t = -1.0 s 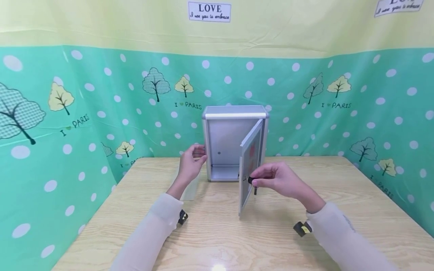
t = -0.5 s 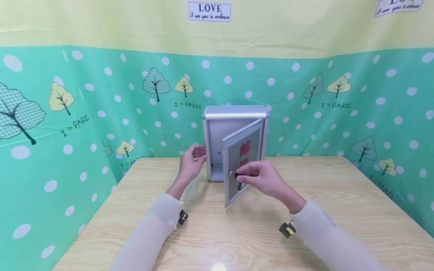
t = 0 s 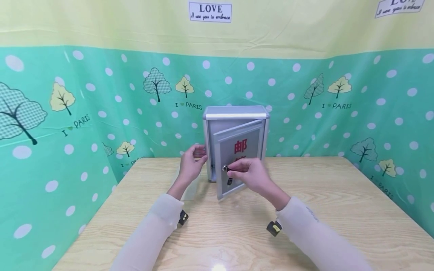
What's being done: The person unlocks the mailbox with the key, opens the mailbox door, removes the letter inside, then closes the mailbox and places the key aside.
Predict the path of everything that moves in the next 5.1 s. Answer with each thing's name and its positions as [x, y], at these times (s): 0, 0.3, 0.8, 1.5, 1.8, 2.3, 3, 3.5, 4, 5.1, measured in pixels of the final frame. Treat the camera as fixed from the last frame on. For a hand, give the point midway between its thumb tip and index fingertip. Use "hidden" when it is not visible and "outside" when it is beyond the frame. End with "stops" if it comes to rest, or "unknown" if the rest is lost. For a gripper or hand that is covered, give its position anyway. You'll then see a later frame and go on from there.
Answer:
gray mailbox door with red characters: [239, 159] [236, 157] [236, 153] stops
bunch of black-headed keys: [229, 174] [224, 170] [220, 165] [217, 160] [217, 159] [217, 159] hidden hidden hidden hidden
right hand: [225, 174] [221, 169] [217, 162] [215, 157] [214, 157] [213, 156] [212, 161] stops

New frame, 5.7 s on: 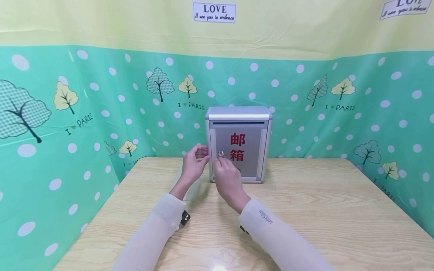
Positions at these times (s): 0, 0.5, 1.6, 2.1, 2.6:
bunch of black-headed keys: hidden [217, 178] [216, 187] [217, 191] [217, 191]
right hand: [215, 165] [213, 171] [213, 176] [217, 176] [218, 176]

